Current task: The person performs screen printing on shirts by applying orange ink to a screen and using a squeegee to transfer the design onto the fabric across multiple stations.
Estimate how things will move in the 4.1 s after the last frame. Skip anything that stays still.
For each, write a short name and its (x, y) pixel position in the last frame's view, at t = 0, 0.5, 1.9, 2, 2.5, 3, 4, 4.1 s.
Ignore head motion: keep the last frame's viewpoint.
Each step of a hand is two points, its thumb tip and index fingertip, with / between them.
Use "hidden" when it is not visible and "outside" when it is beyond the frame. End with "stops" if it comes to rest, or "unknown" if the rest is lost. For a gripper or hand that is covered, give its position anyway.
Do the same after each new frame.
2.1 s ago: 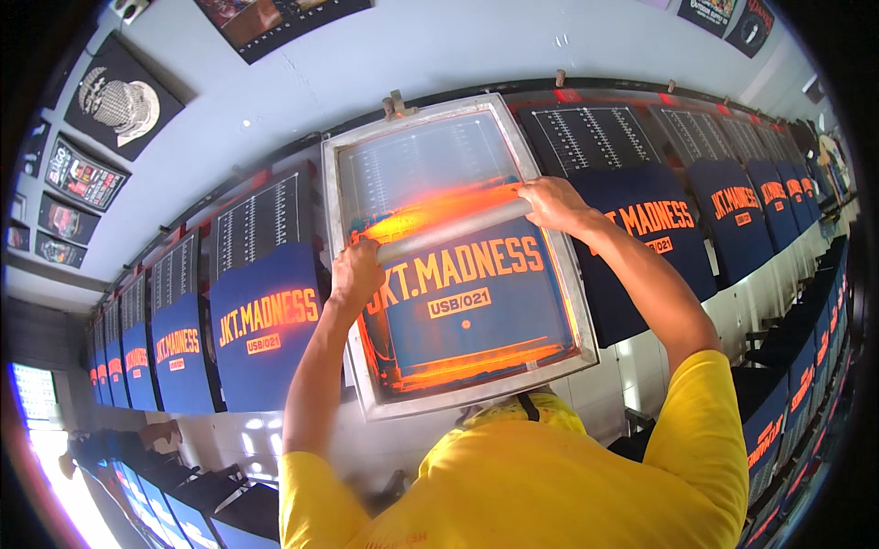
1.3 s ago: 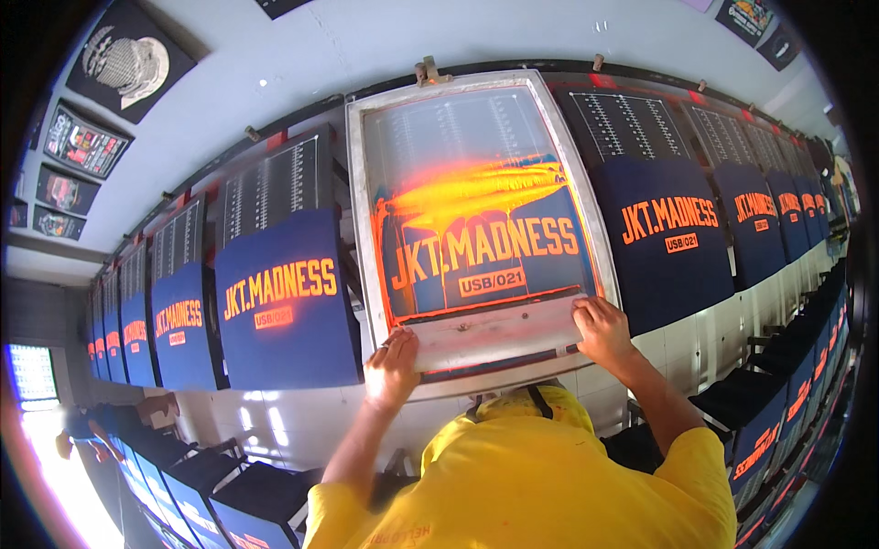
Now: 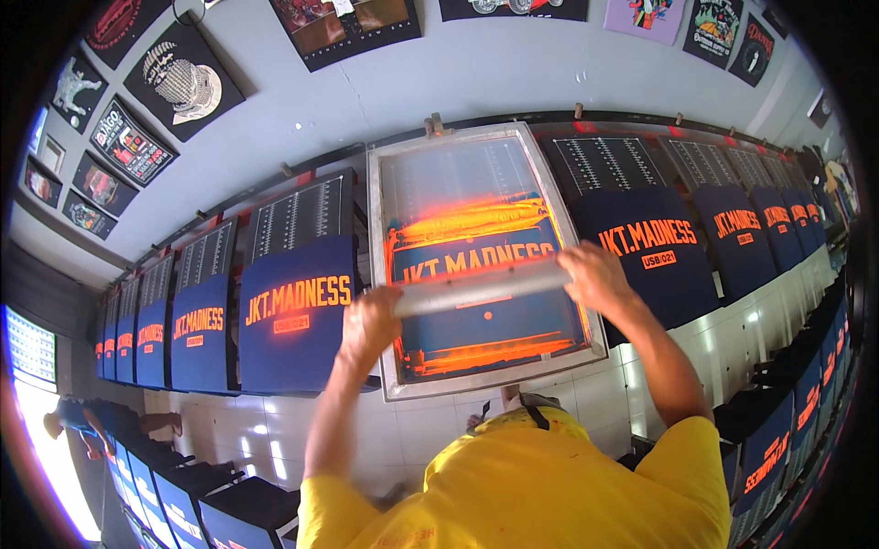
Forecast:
metal-framed printing screen: (477, 257) (477, 257) (469, 253) (472, 250) (481, 245) (587, 236) (630, 230) (631, 229)
metal squeegee: (481, 288) (494, 366) (665, 329) stops
left hand: (389, 310)/(399, 293) (413, 391)/(422, 370) (368, 357)/(370, 365) (367, 356)/(371, 363) (365, 354)/(366, 359) (499, 342)/(497, 347) (572, 324)/(562, 334) (573, 320)/(564, 330)
right hand: (572, 278)/(568, 264) (568, 366)/(561, 349) (591, 312)/(590, 307) (590, 312)/(589, 307) (595, 305)/(594, 300) (688, 291)/(686, 282) (713, 280)/(710, 273) (712, 276)/(710, 269)

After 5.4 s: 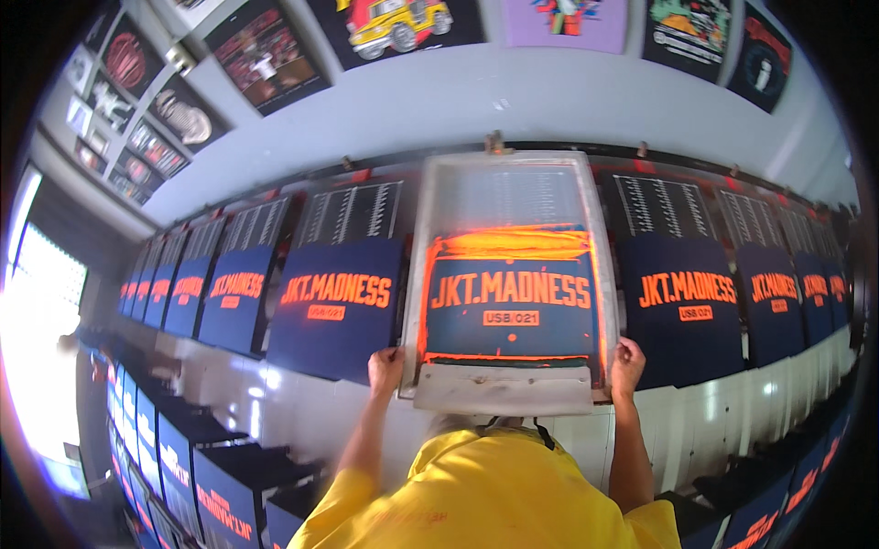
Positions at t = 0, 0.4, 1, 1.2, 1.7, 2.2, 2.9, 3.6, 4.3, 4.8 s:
metal squeegee: (503, 388) (503, 388) (504, 385) (509, 371) (516, 289) (507, 248) (527, 342) (527, 281) (520, 386) (520, 385)
left hand: (402, 349)/(398, 355) (406, 344)/(402, 353) (463, 422)/(470, 433) (492, 411)/(503, 419) (505, 407)/(506, 419) (501, 406)/(499, 428) (502, 408)/(500, 425) (498, 411)/(495, 430) (498, 413)/(496, 419) (448, 409)/(453, 410)
right hand: (619, 347)/(619, 341) (625, 339)/(626, 330) (539, 412)/(527, 383) (538, 385)/(531, 365) (536, 304)/(538, 287) (526, 257)/(527, 242) (546, 346)/(550, 330) (547, 289)/(547, 277) (528, 414)/(538, 386) (603, 361)/(613, 348)

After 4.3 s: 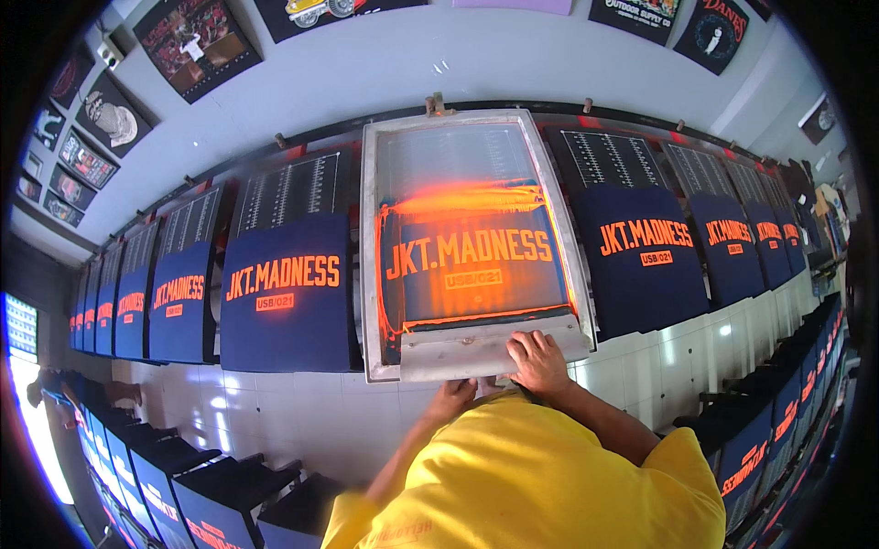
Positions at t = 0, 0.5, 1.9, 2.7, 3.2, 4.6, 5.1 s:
metal squeegee: (493, 350) (493, 348) (487, 350) (493, 325) (492, 324) (473, 269) (476, 345)
left hand: (474, 381)/(473, 388) (423, 386)/(428, 386) (406, 378)/(397, 357) (404, 339)/(412, 323) (408, 335)/(416, 326) (386, 283)/(394, 270) (388, 357)/(398, 342)
right hand: (507, 378)/(513, 347) (575, 313)/(582, 299) (569, 362)/(571, 332) (569, 333)/(570, 316) (571, 330)/(570, 317) (552, 267)/(553, 254) (559, 337)/(554, 330)

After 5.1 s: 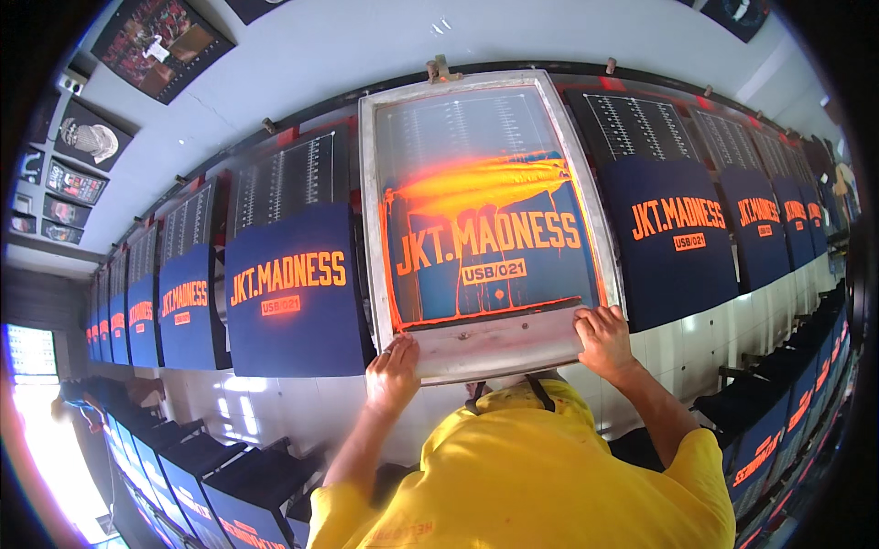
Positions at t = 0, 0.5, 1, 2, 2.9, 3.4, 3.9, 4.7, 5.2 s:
metal-framed printing screen: (483, 222) (483, 222) (483, 222) (483, 222) (482, 213) (483, 214) (496, 214) (673, 205) (667, 202)
metal squeegee: (497, 343) (479, 232) (473, 189) (501, 343) (699, 314) stops
left hand: (404, 360)/(413, 344) (390, 244)/(398, 233) (377, 215)/(385, 201) (421, 387)/(426, 357) (365, 332)/(364, 338) (361, 330)/(366, 336) (376, 333)/(373, 335) (592, 303)/(580, 303) (590, 295)/(578, 300)
right hand: (587, 333)/(582, 326) (560, 228)/(562, 214) (567, 180)/(567, 172) (567, 371)/(580, 338) (606, 278)/(605, 282) (603, 274)/(602, 281) (617, 268)/(610, 278) (735, 264)/(728, 264) (725, 253)/(719, 256)

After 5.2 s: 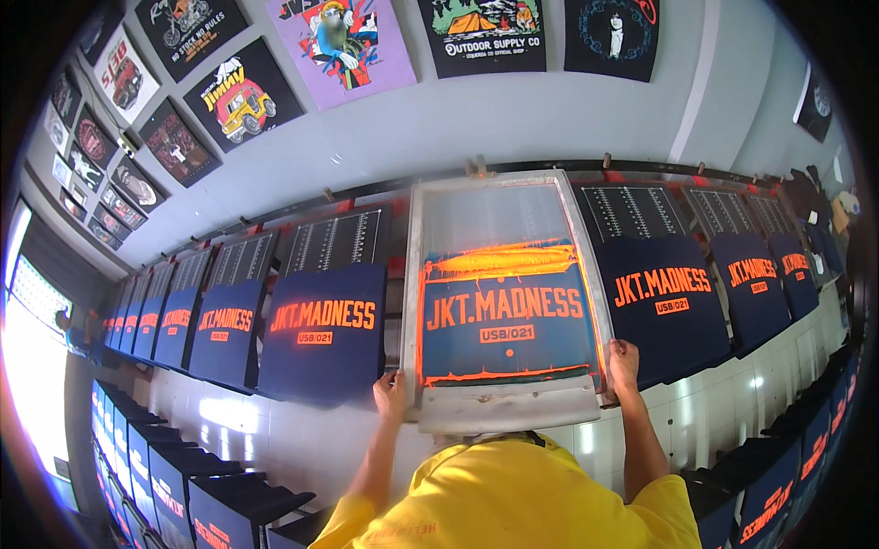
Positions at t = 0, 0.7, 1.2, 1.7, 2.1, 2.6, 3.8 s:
metal-framed printing screen: (503, 291) (495, 285) (492, 285) (493, 285) (487, 288) (481, 298) (488, 286)
metal squeegee: (510, 405) (510, 405) (510, 405) (510, 405) (510, 405) (502, 382) (493, 265)
left hand: (399, 372)/(398, 376) (396, 371)/(396, 373) (396, 373)/(395, 374) (402, 364)/(401, 371) (401, 368)/(402, 369) (490, 424)/(500, 428) (503, 417)/(506, 433)
right hand: (611, 340)/(608, 344) (604, 336)/(602, 344) (600, 335)/(600, 346) (610, 326)/(608, 324) (579, 350)/(581, 335) (536, 392)/(529, 371) (511, 272)/(513, 261)

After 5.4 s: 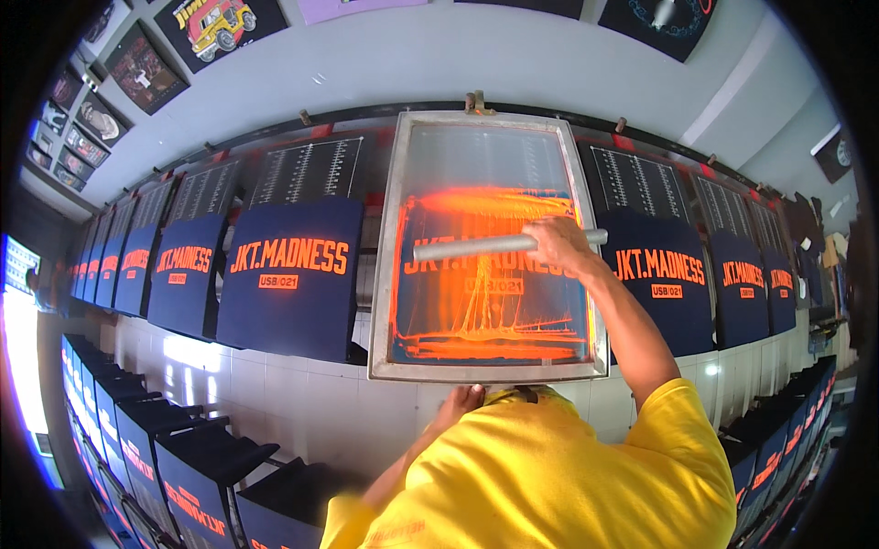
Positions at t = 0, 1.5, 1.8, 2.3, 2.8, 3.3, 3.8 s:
metal squeegee: (511, 244) (496, 362) (496, 362) (496, 362) (498, 346) (498, 344) (496, 306)
left hand: (479, 385)/(476, 404) (367, 330)/(363, 324) (368, 331)/(367, 326) (371, 338)/(363, 326) (414, 357)/(425, 338) (410, 347)/(420, 333) (415, 308)/(427, 292)
right hand: (532, 250)/(534, 242) (598, 318)/(599, 313) (597, 320)/(598, 316) (593, 330)/(598, 319) (579, 362)/(575, 336) (580, 356)/(582, 344) (584, 310)/(580, 298)

